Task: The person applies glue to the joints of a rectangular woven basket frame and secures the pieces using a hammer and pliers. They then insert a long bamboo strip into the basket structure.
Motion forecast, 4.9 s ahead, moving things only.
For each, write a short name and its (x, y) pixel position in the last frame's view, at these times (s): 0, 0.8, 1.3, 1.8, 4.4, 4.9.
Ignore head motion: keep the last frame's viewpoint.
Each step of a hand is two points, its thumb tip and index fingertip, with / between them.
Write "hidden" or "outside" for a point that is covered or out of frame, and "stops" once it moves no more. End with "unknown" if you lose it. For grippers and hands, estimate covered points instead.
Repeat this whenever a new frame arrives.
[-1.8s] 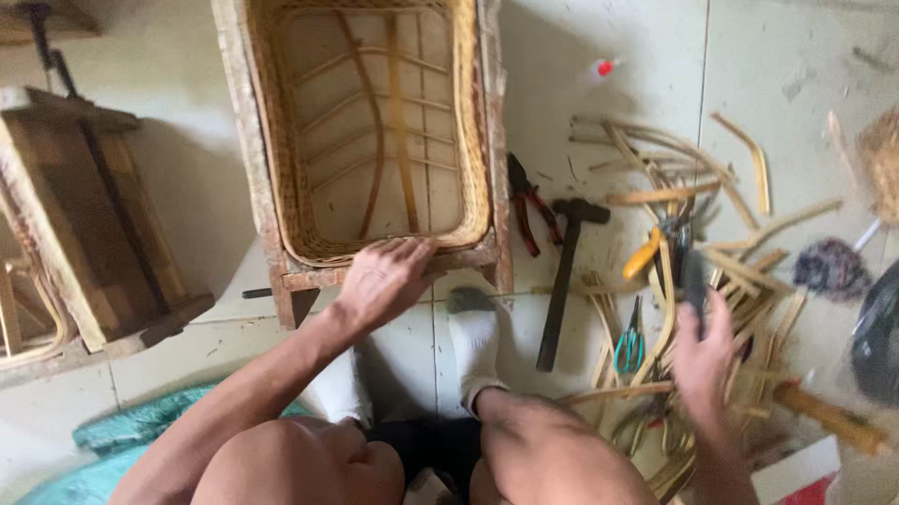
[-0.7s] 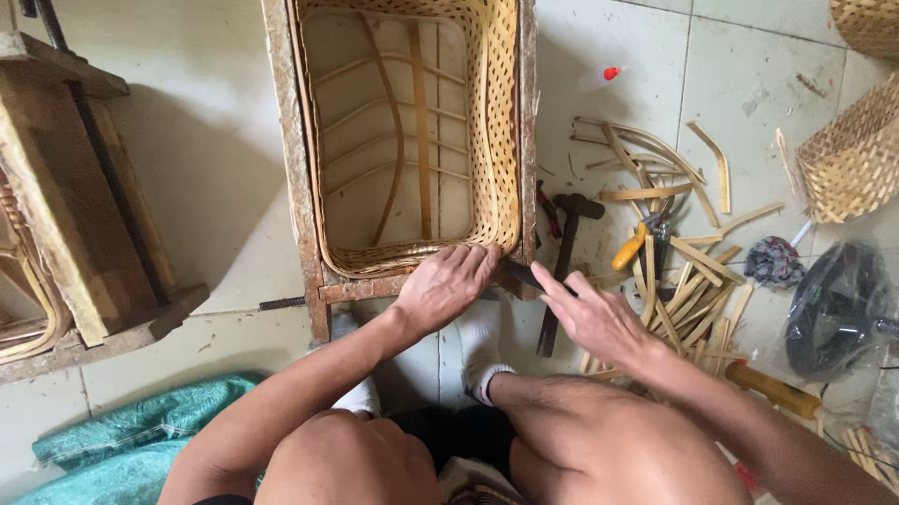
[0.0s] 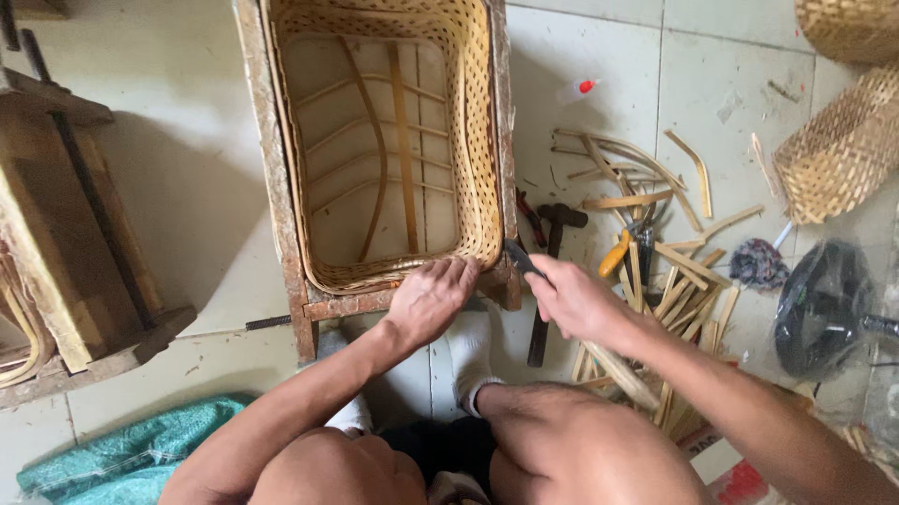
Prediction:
black-bladed knife with wooden handle: (580, 325) (605, 35) outside outside (495, 269) (480, 349)
left hand: (459, 288)/(470, 258) (446, 42)/outside (459, 51)/(409, 11) (445, 42)/outside (333, 201)/(314, 161) (365, 264)/(312, 218)
right hand: (531, 279)/(524, 273) (531, 25)/(535, 35) (512, 17)/(517, 20) (527, 5)/(535, 10) (443, 246)/(374, 222) (411, 333)/(397, 287)

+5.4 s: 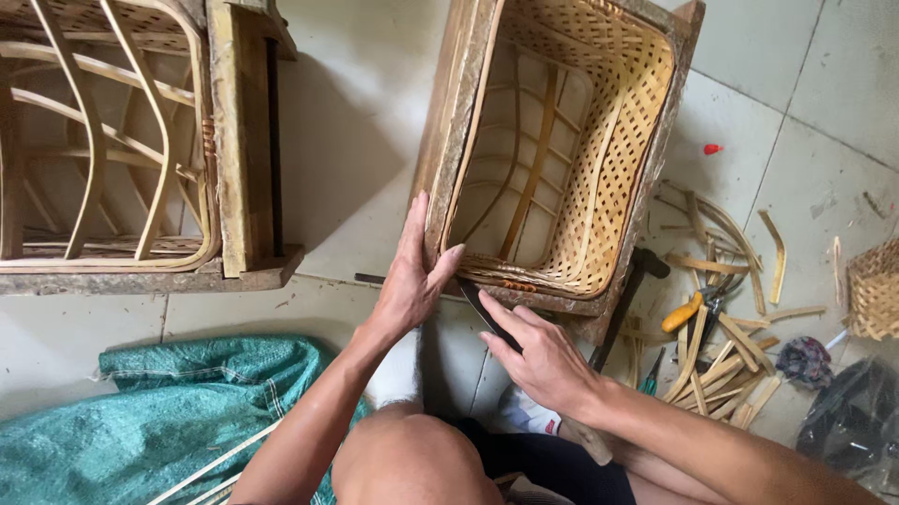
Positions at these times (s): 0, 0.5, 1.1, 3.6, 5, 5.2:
black-bladed knife with wooden handle: (535, 369) (610, 411) (636, 185) hidden hidden hidden
long bent bamboo strip: hidden hidden hidden hidden (421, 373) (485, 476)
left hand: (457, 252)/(418, 195) (458, 263)/(431, 205) (480, 279)/(456, 222) (245, 448)/(258, 446) (52, 268)/outside (171, 139)/(155, 76)
right hand: (486, 340)/(484, 289) (536, 356)/(523, 302) (593, 189)/(550, 175) unknown

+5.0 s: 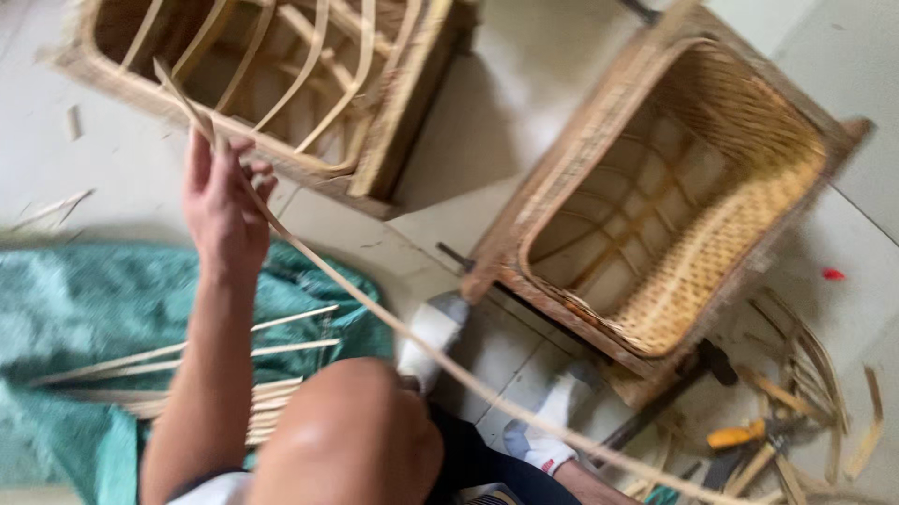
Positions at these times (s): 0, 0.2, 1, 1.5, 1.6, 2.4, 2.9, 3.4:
long bent bamboo strip: (449, 365) (481, 462) outside (567, 303) (561, 307) (528, 324) (524, 351) (510, 339)
left hand: (228, 145)/(204, 111) (360, 77)/(369, 30) (409, 262)/(423, 226) (597, 124)/(642, 43) (586, 137)/(625, 65) (490, 221)/(495, 143) (491, 325)/(461, 310) (567, 390)/(565, 385)

